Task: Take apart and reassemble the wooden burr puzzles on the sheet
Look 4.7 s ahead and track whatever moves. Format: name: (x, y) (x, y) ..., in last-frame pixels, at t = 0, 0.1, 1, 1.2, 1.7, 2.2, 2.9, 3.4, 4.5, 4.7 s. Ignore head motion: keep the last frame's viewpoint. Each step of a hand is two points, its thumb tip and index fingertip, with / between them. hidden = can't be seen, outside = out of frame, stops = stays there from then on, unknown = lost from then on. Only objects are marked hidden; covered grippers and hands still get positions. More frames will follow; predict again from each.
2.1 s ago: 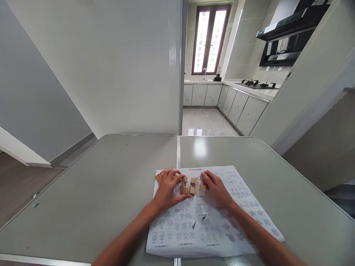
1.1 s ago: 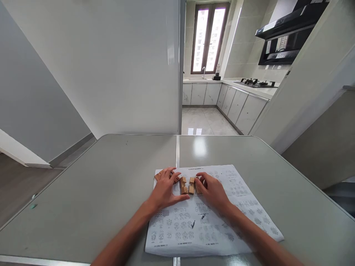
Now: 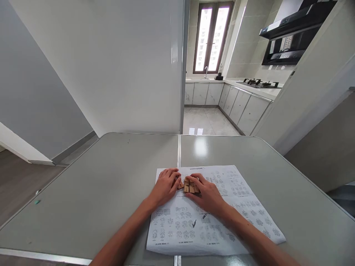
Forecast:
light notched wooden block: (186, 185) (186, 185) (178, 178) (178, 178) (178, 178) (177, 178) stops
light notched wooden block: (192, 188) (191, 187) (183, 177) stops
light notched wooden block: (196, 188) (196, 188) (188, 179) stops
flat brown slotted wooden slat: (180, 185) (180, 186) (173, 181) stops
left hand: (179, 179)/(182, 177) (178, 178)/(182, 176) (184, 186)/(177, 171) (184, 186)/(177, 171) (184, 187)/(181, 171) (183, 185)/(180, 170) (182, 184)/(179, 170) (182, 184)/(179, 169) (151, 161)/(161, 164) (148, 161)/(159, 165)
right hand: (189, 193)/(187, 179) (189, 192)/(186, 178) (194, 185)/(188, 179) (195, 185)/(192, 180) (193, 185)/(186, 178) (194, 186)/(185, 175) (195, 186)/(185, 176) (193, 187)/(185, 176) stops

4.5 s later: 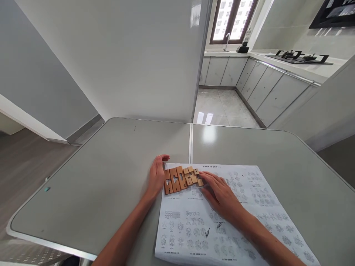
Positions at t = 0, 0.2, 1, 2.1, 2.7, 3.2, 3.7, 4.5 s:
left hand: (159, 157)/(169, 159) (155, 156)/(168, 159) (153, 156)/(165, 160) (157, 157)/(167, 161) (158, 158)/(168, 162) (162, 158)/(169, 162) (181, 173)/(179, 167) (184, 192)/(180, 169)

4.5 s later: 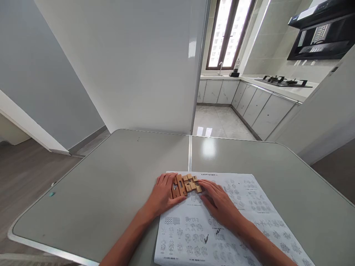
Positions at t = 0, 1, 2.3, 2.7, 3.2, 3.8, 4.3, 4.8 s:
light notched wooden block: (197, 185) (197, 185) (196, 180) (195, 179) (195, 178) stops
left hand: (184, 198)/(181, 175) (184, 197)/(181, 176) (184, 197)/(182, 177) (184, 197)/(182, 177) (184, 197)/(182, 177) (184, 197)/(183, 177) (185, 198)/(181, 176) (181, 192)/(175, 171)
right hand: (205, 196)/(198, 184) (206, 195)/(202, 188) (205, 198)/(200, 195) (205, 201)/(199, 197) (206, 199)/(199, 195) stops

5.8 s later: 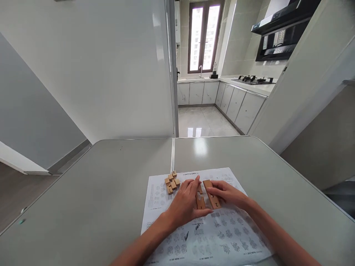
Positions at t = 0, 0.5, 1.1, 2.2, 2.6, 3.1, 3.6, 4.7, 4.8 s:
flat brown notched wooden slat: hidden hidden (193, 199) (194, 189) (198, 188) (197, 188) stops
flat brown notched wooden slat: (200, 198) (202, 204) (198, 207) stops
flat brown slotted wooden slat: (212, 194) (214, 188) (214, 191) (210, 185) (209, 183) (206, 183) (204, 180) stops
left hand: (211, 215)/(202, 176) (214, 226)/(208, 185) (198, 210)/(191, 206) (191, 195)/(189, 204) (197, 194)/(195, 201) stops
right hand: (207, 188)/(208, 195) (210, 183)/(211, 189) (210, 185)/(210, 192) (211, 178)/(208, 187) (209, 178)/(204, 179) (210, 180)/(202, 174) (208, 186)/(201, 172) (206, 188)/(201, 174) (206, 189)/(201, 174)

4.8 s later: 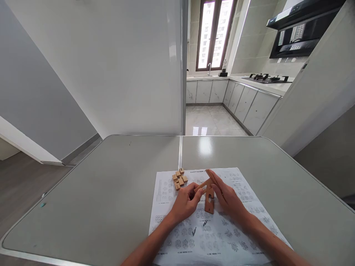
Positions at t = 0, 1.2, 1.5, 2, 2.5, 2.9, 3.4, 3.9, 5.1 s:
flat brown slotted wooden slat: (211, 177) (211, 177) (210, 177) (209, 177) (207, 178) (203, 181) (205, 179) (204, 181) (204, 182)
right hand: (214, 185)/(209, 171) (214, 184)/(208, 170) (213, 184)/(207, 170) (213, 185)/(206, 171) (211, 186)/(204, 172) (208, 190)/(200, 176) (209, 187)/(202, 173) (208, 191)/(201, 176) (209, 191)/(201, 176)

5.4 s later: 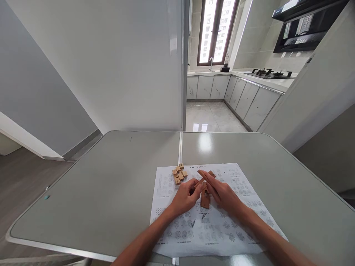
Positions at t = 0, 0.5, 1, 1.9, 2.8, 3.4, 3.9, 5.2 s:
flat brown notched wooden slat: (201, 180) (202, 180) (202, 182) (195, 175) (195, 174) (194, 174) (196, 174) (202, 175)
flat brown notched wooden slat: (205, 197) (205, 197) (205, 197) (205, 197) (207, 183) (220, 176) (220, 182) (217, 176)
flat brown slotted wooden slat: (203, 176) (202, 177) (200, 181) (197, 175) (196, 174) (195, 174) (193, 173) (205, 176)
left hand: (205, 185)/(198, 194) (205, 185)/(198, 195) (205, 185)/(199, 196) (196, 176)/(198, 184) (195, 175)/(196, 184) (194, 175)/(196, 183) (195, 176)/(195, 186) (201, 183)/(201, 190)
right hand: (208, 185)/(201, 171) (208, 186)/(200, 172) (206, 188)/(198, 176) (206, 184)/(208, 181) (208, 187)/(203, 179) (217, 171)/(212, 179) (214, 178)/(203, 176) (211, 178)/(206, 180)

